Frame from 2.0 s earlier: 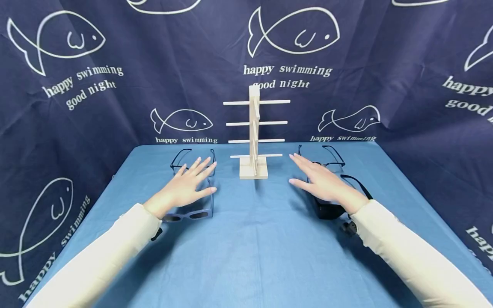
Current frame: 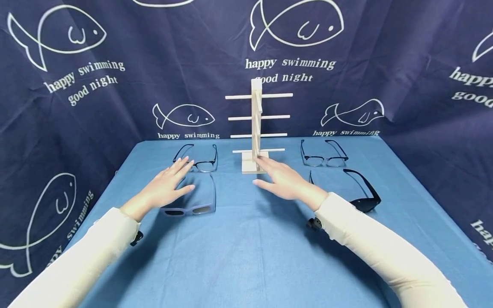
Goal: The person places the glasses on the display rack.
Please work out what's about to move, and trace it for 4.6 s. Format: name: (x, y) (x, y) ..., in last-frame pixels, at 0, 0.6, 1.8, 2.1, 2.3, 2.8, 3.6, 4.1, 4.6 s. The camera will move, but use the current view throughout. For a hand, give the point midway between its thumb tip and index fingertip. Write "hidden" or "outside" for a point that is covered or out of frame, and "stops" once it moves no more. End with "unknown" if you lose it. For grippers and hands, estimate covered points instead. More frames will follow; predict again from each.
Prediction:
left hand: (198, 174) (187, 177) (170, 189) (171, 195) (170, 197) (168, 200) (169, 199) (169, 198) (171, 195)
right hand: (258, 169) (246, 173) (225, 184) (222, 188) (219, 191) (217, 196) (218, 196) (219, 195) (223, 191)

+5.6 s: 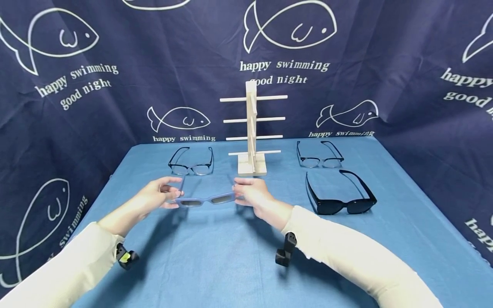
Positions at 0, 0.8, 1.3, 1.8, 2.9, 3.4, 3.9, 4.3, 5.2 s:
blue-framed sunglasses: (206, 198) (224, 195) (233, 190) (240, 187) (250, 176) (252, 170) stops
left hand: (185, 186) (201, 182) (211, 178) (218, 175) (228, 166) (230, 160) (234, 158) stops
right hand: (237, 184) (255, 180) (266, 177) (273, 176) (280, 165) (281, 159) stops

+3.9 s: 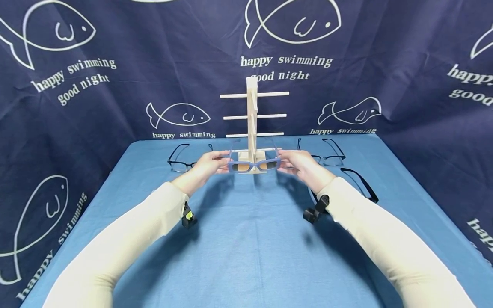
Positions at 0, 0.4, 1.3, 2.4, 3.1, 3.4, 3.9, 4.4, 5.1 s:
left hand: (234, 156) (234, 157) (235, 158) (235, 158) (229, 150) (229, 148) (234, 150) (238, 150) (250, 152)
right hand: (283, 154) (283, 154) (283, 157) (283, 156) (290, 149) (290, 147) (292, 144) (298, 144) (316, 141)

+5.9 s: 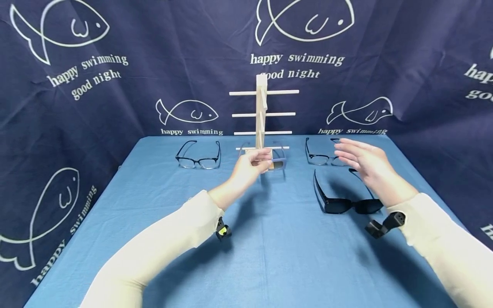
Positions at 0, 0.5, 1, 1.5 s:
left hand: (276, 156) (291, 159) (305, 164) (308, 169)
right hand: (344, 141) (355, 145) (371, 150) (385, 158)

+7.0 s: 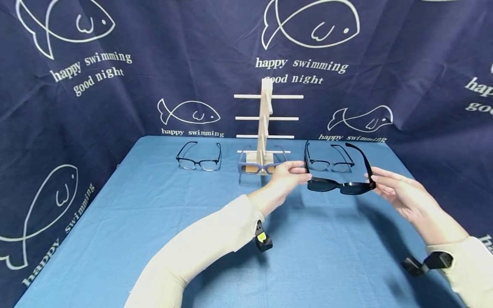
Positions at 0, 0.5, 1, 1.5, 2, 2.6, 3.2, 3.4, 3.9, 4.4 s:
black sunglasses: (340, 185) (335, 180) (324, 179) (317, 178) (309, 177) (297, 176) (290, 174) (287, 173) (283, 170) (275, 166)
left hand: (314, 170) (308, 164) (296, 163) (289, 162) (280, 162) (270, 162) (262, 159) (259, 159) (253, 156) (248, 152)
right hand: (379, 174) (375, 167) (363, 166) (356, 165) (347, 163) (335, 161) (327, 158) (324, 157) (320, 155) (313, 152)

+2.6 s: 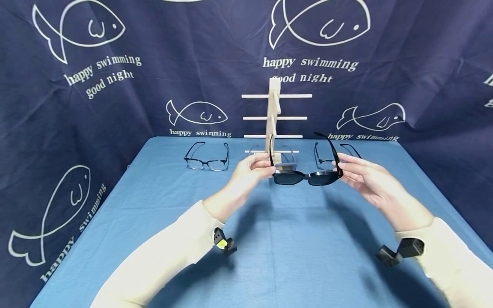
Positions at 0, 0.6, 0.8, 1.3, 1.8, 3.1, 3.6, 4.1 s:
black sunglasses: (306, 176) (299, 174) (296, 173) (291, 170) (284, 166) (277, 153) (274, 150) (274, 149)
left hand: (278, 162) (270, 159) (267, 159) (261, 156) (256, 153) (250, 141) stops
right hand: (346, 161) (337, 158) (334, 157) (329, 154) (322, 152) (313, 143) (309, 141) (308, 141)

